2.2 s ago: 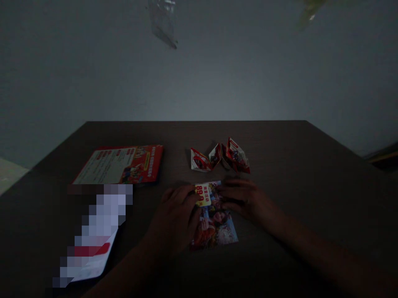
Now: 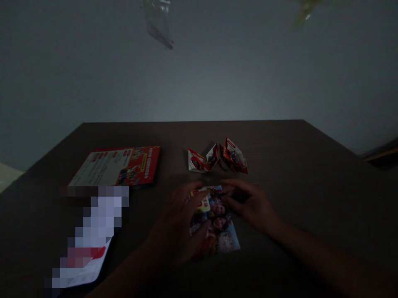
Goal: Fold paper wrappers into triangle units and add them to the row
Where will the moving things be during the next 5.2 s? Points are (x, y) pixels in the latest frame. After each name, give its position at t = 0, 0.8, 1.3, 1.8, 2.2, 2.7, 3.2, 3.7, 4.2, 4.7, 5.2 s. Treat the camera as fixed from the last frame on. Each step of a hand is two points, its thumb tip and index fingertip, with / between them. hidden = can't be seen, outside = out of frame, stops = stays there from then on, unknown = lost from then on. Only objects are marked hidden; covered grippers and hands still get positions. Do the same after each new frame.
blue printed paper flyer: (211, 221) (211, 224) (205, 208) (216, 198) (215, 205) (212, 196) (219, 204) (218, 234) (221, 247) (222, 250) (223, 247)
left hand: (203, 218)/(209, 193) (204, 212)/(207, 210) (197, 201)/(198, 200) (185, 199)/(174, 174) (201, 234)/(209, 214) (201, 218)/(207, 231) (183, 202)/(187, 225) (207, 215)/(211, 203) (206, 220)/(204, 237) (210, 225)/(204, 242) (214, 234)/(211, 244)
right hand: (223, 198)/(220, 183) (221, 210)/(218, 217) (231, 195)/(227, 183) (232, 208)/(229, 200) (230, 229)/(223, 211) (232, 214)/(227, 226) (237, 196)/(237, 220) (230, 225)/(247, 237) (223, 227)/(250, 233) (222, 227)/(245, 235) (222, 226)/(239, 229)

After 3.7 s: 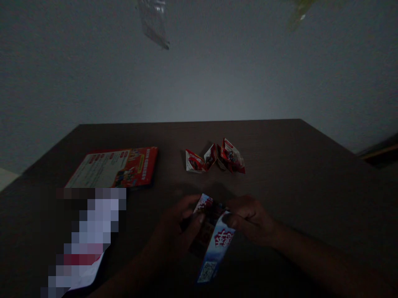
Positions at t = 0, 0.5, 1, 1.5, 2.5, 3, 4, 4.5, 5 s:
blue printed paper flyer: (214, 234) (217, 247) (218, 250) (219, 247) (216, 247) (215, 245) (196, 258) (196, 254) (209, 230)
left hand: (204, 216)/(208, 204) (203, 221)/(200, 238) (206, 226)/(201, 243) (211, 235)/(207, 245) (205, 223)/(206, 234) (203, 222)/(210, 229) (203, 216)/(202, 228) (200, 213)/(198, 224) (200, 223)/(214, 221)
right hand: (226, 225)/(243, 237) (219, 228)/(245, 232) (218, 227)/(241, 234) (218, 226)/(235, 229) (225, 220)/(229, 230) (223, 226)/(221, 219) (226, 243)/(231, 235) (227, 242)/(227, 220) (228, 225)/(222, 218)

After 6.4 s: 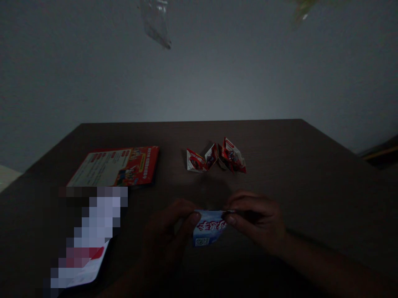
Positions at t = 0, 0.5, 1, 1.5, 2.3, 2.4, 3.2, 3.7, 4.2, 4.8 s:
blue printed paper flyer: (208, 227) (207, 227) (208, 230) (214, 228) (216, 223) (215, 221) (218, 221) (215, 221) stops
left hand: (197, 214)/(204, 217) (195, 214)/(203, 218) (197, 216)/(208, 215) (205, 228)/(218, 225) (209, 236)/(221, 239) (206, 231)/(217, 236) (210, 232)/(221, 235) (202, 226)/(212, 229) (197, 226)/(205, 226) (197, 228)/(205, 229)
right hand: (227, 219)/(224, 215) (224, 219)/(221, 213) (228, 218)/(224, 215) (230, 225)/(227, 224) (232, 238)/(226, 240) (234, 234)/(228, 236) (232, 235)/(226, 235) (237, 231)/(231, 231) (236, 231)/(231, 229) (234, 227)/(230, 226)

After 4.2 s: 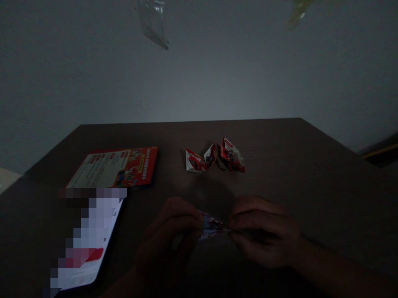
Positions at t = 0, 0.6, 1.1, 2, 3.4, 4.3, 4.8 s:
blue printed paper flyer: (211, 225) (211, 224) (209, 224) (206, 229) (213, 222) (207, 223) (212, 243)
left hand: (196, 229)/(205, 229) (196, 231)/(204, 232) (196, 229)/(205, 230) (194, 223)/(201, 226) (201, 223)/(210, 222) (185, 200)/(182, 204) (204, 207)/(204, 202)
right hand: (236, 234)/(230, 231) (234, 229)/(230, 228) (229, 231)/(222, 227) (225, 230)/(219, 228) (228, 226)/(220, 223) (235, 221)/(234, 205) (235, 241)/(220, 228)

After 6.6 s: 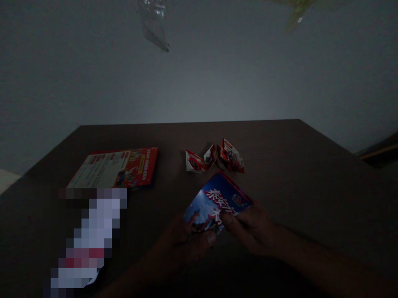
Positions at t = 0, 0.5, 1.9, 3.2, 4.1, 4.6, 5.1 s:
blue printed paper flyer: (218, 203) (208, 204) (220, 200) (222, 212) (219, 204) (216, 210) (209, 203)
left hand: (219, 233)/(215, 228) (212, 233)/(207, 240) (193, 206)/(196, 223) (206, 216)/(206, 242) (204, 233)/(206, 229) (215, 239)/(215, 232) unknown
right hand: (225, 218)/(235, 235) (241, 192)/(244, 208) (225, 221)/(232, 242) (235, 196)/(244, 220) (242, 183)/(238, 205) (238, 189)/(234, 205) (232, 196)/(229, 195)

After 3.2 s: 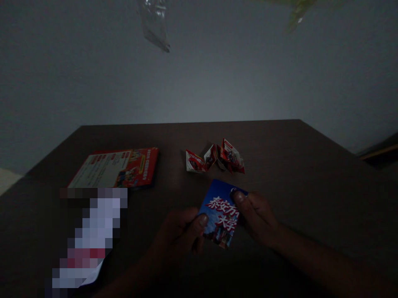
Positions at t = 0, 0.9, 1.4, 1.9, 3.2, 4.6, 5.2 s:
blue printed paper flyer: (222, 213) (219, 204) (216, 211) (209, 203) (213, 207) stops
left hand: (206, 216)/(206, 242) (204, 233)/(206, 229) (214, 239)/(215, 232) unknown
right hand: (234, 197)/(244, 220) (242, 184)/(238, 206) (238, 189)/(234, 205) (232, 196)/(229, 195) (217, 237)/(203, 221) (216, 230)/(204, 212) (215, 230)/(203, 220)

